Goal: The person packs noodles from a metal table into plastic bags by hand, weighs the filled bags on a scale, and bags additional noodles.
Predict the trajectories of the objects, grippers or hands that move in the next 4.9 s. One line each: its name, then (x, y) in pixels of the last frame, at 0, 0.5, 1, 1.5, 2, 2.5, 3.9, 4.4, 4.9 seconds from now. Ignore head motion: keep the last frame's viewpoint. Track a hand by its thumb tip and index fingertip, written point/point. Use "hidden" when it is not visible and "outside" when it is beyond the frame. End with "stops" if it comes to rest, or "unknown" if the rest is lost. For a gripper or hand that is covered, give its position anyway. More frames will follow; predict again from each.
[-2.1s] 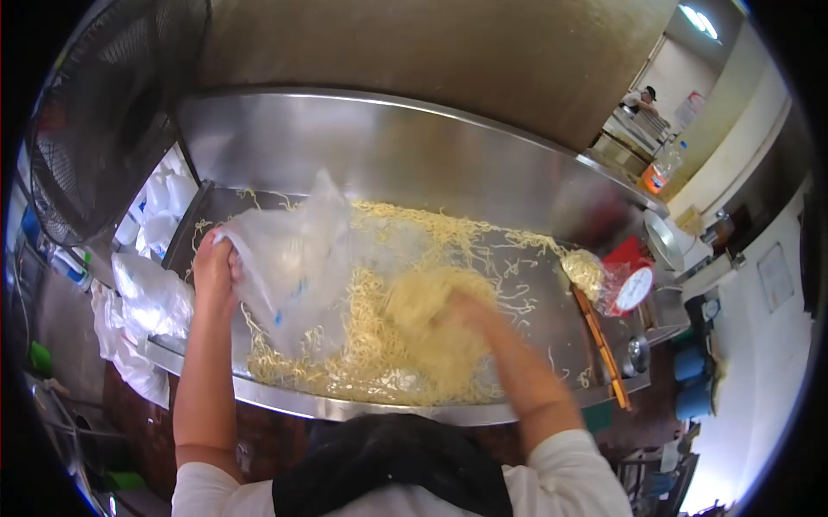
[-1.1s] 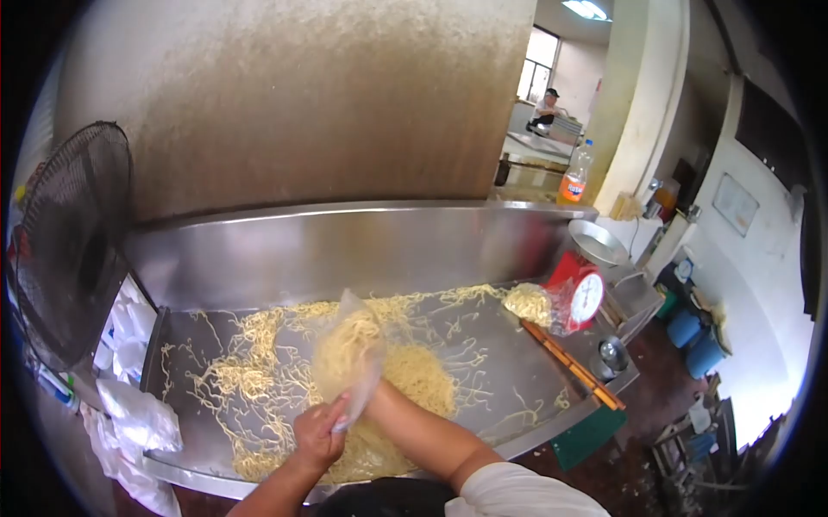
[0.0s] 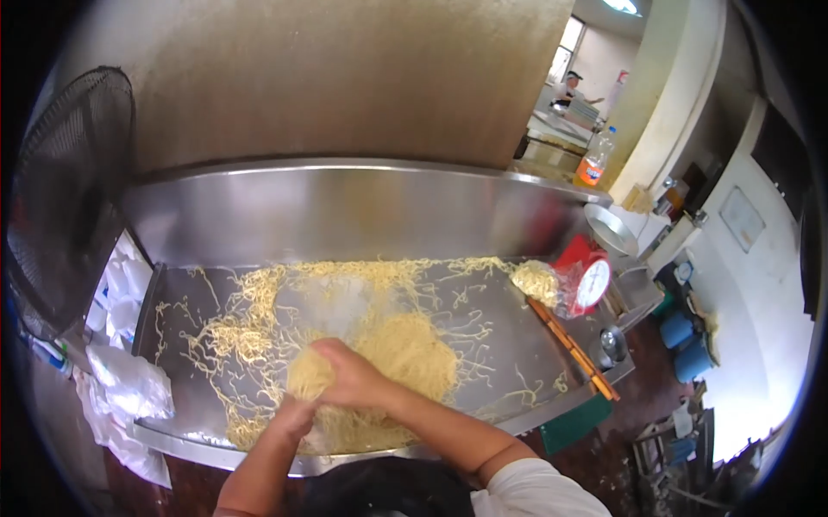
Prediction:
clear plastic bag: (310, 437) (312, 430) (313, 423) (314, 416) (309, 430) (286, 425) (267, 426) (267, 421) (252, 423)
bunch of yellow noodles: (313, 375) (283, 335) (219, 270) (324, 376) (321, 426) (307, 402) (283, 401) (274, 405) (246, 411)
left hand: (326, 384)/(320, 365) (249, 333)/(255, 302) (182, 237)/(202, 195) (306, 377)/(307, 359) (310, 356)/(317, 347) (291, 397)/(298, 383) (255, 408)/(252, 399) (245, 410)/(241, 411) (224, 427)/(217, 410)
right hand: (313, 394)/(309, 351) (450, 359)/(448, 351) (394, 373)/(402, 308) (327, 380)/(320, 356) (297, 413)/(288, 401) (331, 405)/(332, 395) (325, 405)/(329, 395) (382, 359)/(394, 359) (374, 341)/(374, 314)

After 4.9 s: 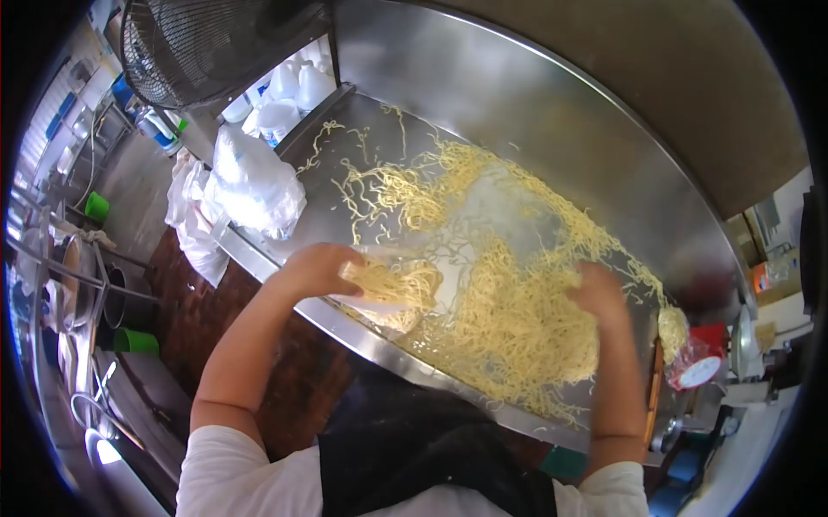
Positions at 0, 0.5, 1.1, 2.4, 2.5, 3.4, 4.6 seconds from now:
clear plastic bag: (391, 300) (395, 311) (423, 294) (625, 483) (646, 487) (773, 371) (757, 363)
bunch of yellow noodles: (392, 284) (398, 317) (420, 301) (597, 461) (616, 466) (761, 371) (748, 358)
left hand: (355, 288)/(356, 265) (404, 237)/(410, 232) (425, 258)/(439, 253) (622, 431)/(623, 437) (652, 441)/(651, 446) (795, 336)/(794, 337) (775, 342)/(774, 326)
right hand: (564, 294)/(576, 267) (401, 282)/(391, 266) (434, 322)/(436, 319) (648, 489)/(654, 485) (663, 490)/(668, 487) unknown

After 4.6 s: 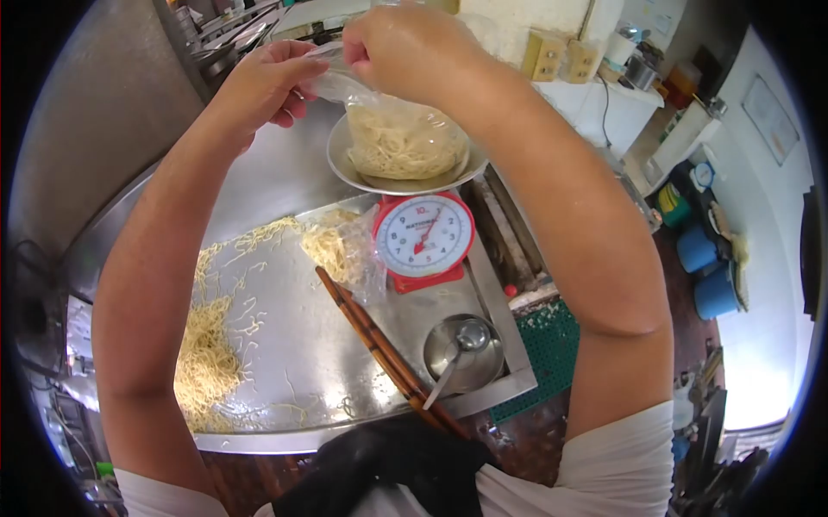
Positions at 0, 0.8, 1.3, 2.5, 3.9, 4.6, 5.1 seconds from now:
clear plastic bag: (401, 127) (409, 132) (400, 123) (406, 120) (236, 419) (297, 393) (269, 407)
bunch of yellow noodles: (401, 145) (404, 146) (403, 143) (403, 143) (258, 422) (303, 416) (284, 419)
left hand: (324, 62)/(317, 57) (360, 67)/(393, 34) outside (242, 377)/(232, 360) (189, 395)/(193, 388) (278, 411)/(260, 391) (247, 382)/(256, 369)
right hand: (373, 62)/(367, 55) (398, 81)/(393, 78) (372, 54)/(380, 60) (446, 68)/(467, 68) (293, 397)/(288, 385) (301, 387)/(304, 380) (254, 389)/(253, 382)

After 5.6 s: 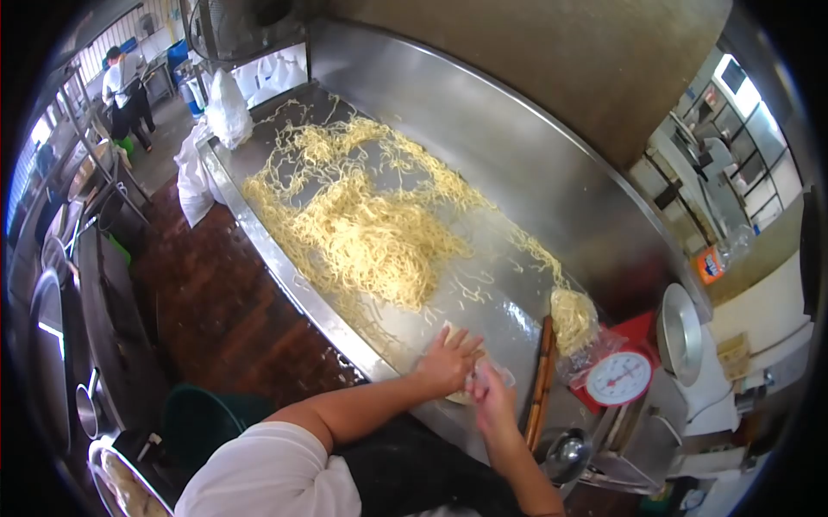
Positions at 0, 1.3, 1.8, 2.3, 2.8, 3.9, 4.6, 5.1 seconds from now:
clear plastic bag: (468, 385) (460, 380) (455, 361) (461, 369) (420, 421) hidden hidden hidden
bunch of yellow noodles: hidden (459, 385) (456, 361) (462, 368) (425, 415) hidden hidden hidden
left hand: (469, 374)/(482, 351) (470, 370)/(496, 358) (458, 369)/(452, 370) (480, 380)/(484, 363) (413, 418)/(399, 426) (92, 446)/(93, 438) (173, 224)/(176, 217) (214, 108)/(215, 108)
right hand: (486, 364)/(481, 369) (483, 361)/(484, 352) (462, 374)/(470, 364) (487, 379)/(488, 377) (438, 414)/(439, 419) (177, 430)/(182, 421) (193, 213)/(200, 211) (238, 205)/(246, 210)

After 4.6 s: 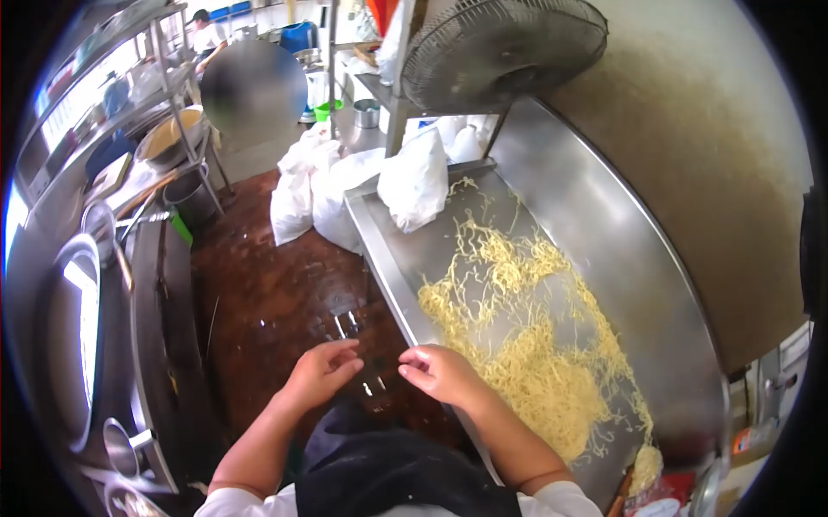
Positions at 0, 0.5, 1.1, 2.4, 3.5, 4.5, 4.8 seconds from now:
clear plastic bag: hidden (412, 175) (444, 151) (508, 367) (455, 271) (568, 241) (644, 272)
bunch of yellow noodles: hidden hidden hidden (564, 394) (533, 353) (706, 331) (648, 350)
left hand: (358, 368)/(354, 347) (402, 173)/(397, 167) (426, 160)/(428, 155) (513, 299)/(517, 289) (464, 211)/(463, 217) (560, 177)/(563, 183) (634, 243)/(635, 240)
right hand: (404, 372)/(408, 364) (446, 353)/(448, 355) (445, 223)/(487, 199) (564, 405)/(581, 390) (510, 374)/(536, 341) (739, 342)/(745, 315) (681, 332)/(671, 316)

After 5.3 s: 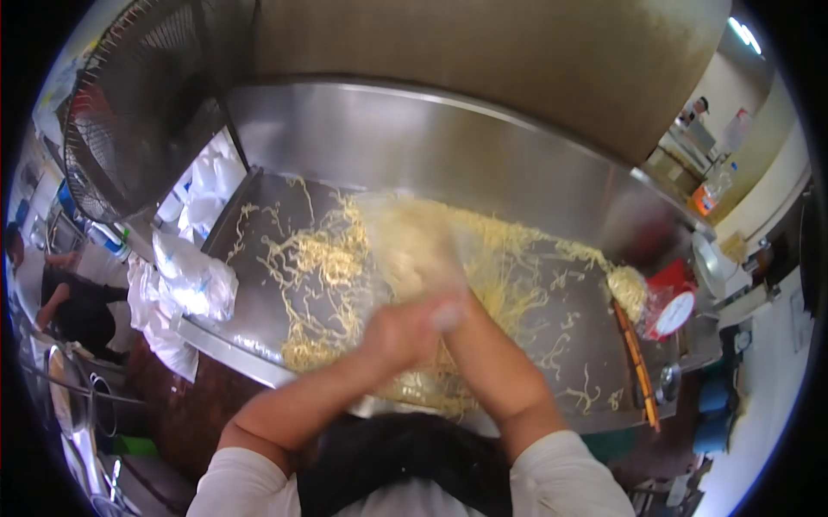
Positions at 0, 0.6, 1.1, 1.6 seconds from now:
clear plastic bag: (411, 252) (327, 323) (350, 354) (354, 294)
bunch of yellow noodles: (414, 256) (362, 333) (368, 303) (387, 253)
left hand: (435, 315)/(449, 298) (297, 287)/(308, 271) (363, 290)/(365, 271) (331, 186)/(353, 159)
right hand: (398, 237)/(384, 234) (399, 339)/(403, 324) (424, 362)/(423, 332) (581, 342)/(585, 333)

